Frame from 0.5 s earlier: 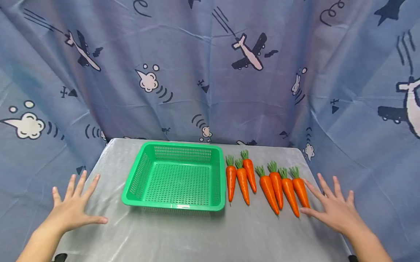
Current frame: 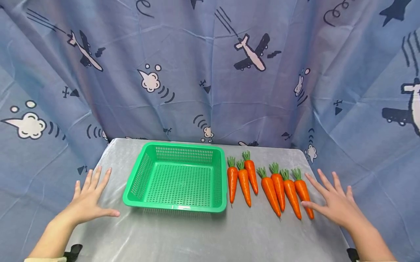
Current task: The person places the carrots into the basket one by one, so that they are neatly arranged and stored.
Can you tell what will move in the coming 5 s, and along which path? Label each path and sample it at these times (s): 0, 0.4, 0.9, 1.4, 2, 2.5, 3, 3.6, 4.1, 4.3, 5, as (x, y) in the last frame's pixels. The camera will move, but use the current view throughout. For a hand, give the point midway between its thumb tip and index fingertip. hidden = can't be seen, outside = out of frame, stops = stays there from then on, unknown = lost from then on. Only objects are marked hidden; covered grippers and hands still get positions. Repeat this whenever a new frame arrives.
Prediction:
orange carrot with green top: (303, 194) (303, 194) (303, 194) (304, 194) (309, 194) (309, 187) (293, 175) (268, 168) (251, 166) (247, 164) (233, 159)
left hand: (124, 190) (136, 189) (143, 188) (144, 189) unknown
right hand: (310, 186) (309, 183) (306, 184) (305, 185) (311, 184) (312, 177) (299, 165) (275, 156) (256, 154) (253, 153) (239, 148)

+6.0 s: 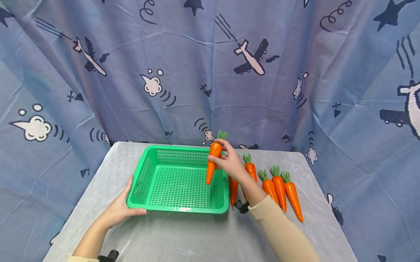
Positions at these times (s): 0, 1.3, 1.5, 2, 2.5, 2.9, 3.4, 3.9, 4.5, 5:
orange carrot with green top: (213, 158) (184, 158) (180, 159) (171, 164) (164, 170) (159, 173) (155, 178) (153, 182) stops
right hand: (218, 148) (189, 149) (185, 150) (175, 155) (169, 161) (164, 165) (160, 170) stops

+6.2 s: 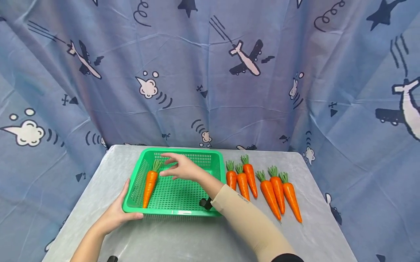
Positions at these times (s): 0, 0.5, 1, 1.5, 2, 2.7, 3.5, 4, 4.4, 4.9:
right hand: (167, 164) (175, 164) (181, 164) (195, 162) (209, 162) (227, 162) (246, 162) (257, 163) (267, 165) (279, 167)

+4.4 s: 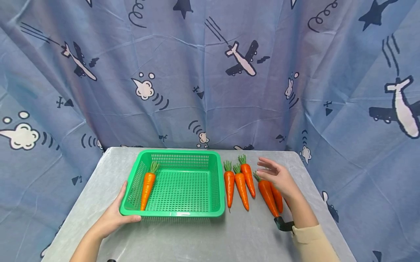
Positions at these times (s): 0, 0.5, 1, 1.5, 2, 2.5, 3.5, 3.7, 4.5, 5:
orange carrot with green top: (288, 197) (288, 197) (288, 197) (288, 197) (288, 197) (287, 197) (285, 194) (287, 195) (290, 186) (287, 182)
right hand: (264, 164) (276, 167) (288, 171) (292, 175) (292, 183) (289, 186) (295, 183) (291, 184) (297, 176) (294, 172)

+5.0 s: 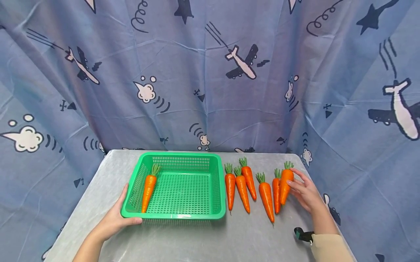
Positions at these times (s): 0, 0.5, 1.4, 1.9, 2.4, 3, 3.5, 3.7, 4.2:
orange carrot with green top: (286, 184) (278, 178) (263, 175) (256, 173) (250, 172) (242, 169) (236, 167) (232, 167) (224, 166)
right hand: (294, 174) (286, 168) (271, 163) (263, 162) (256, 162) (248, 159) (242, 157) (238, 157) (229, 156)

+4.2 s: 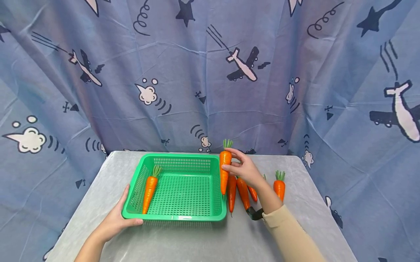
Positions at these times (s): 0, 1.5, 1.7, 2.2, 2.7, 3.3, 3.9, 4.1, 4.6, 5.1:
orange carrot with green top: (224, 167) (196, 167) (193, 167) (183, 169) (174, 174) (166, 184) (162, 187) (161, 186) (160, 190) (160, 192)
right hand: (230, 157) (201, 157) (197, 158) (188, 160) (179, 165) (173, 174) (168, 178) (167, 178) (165, 181) (165, 183)

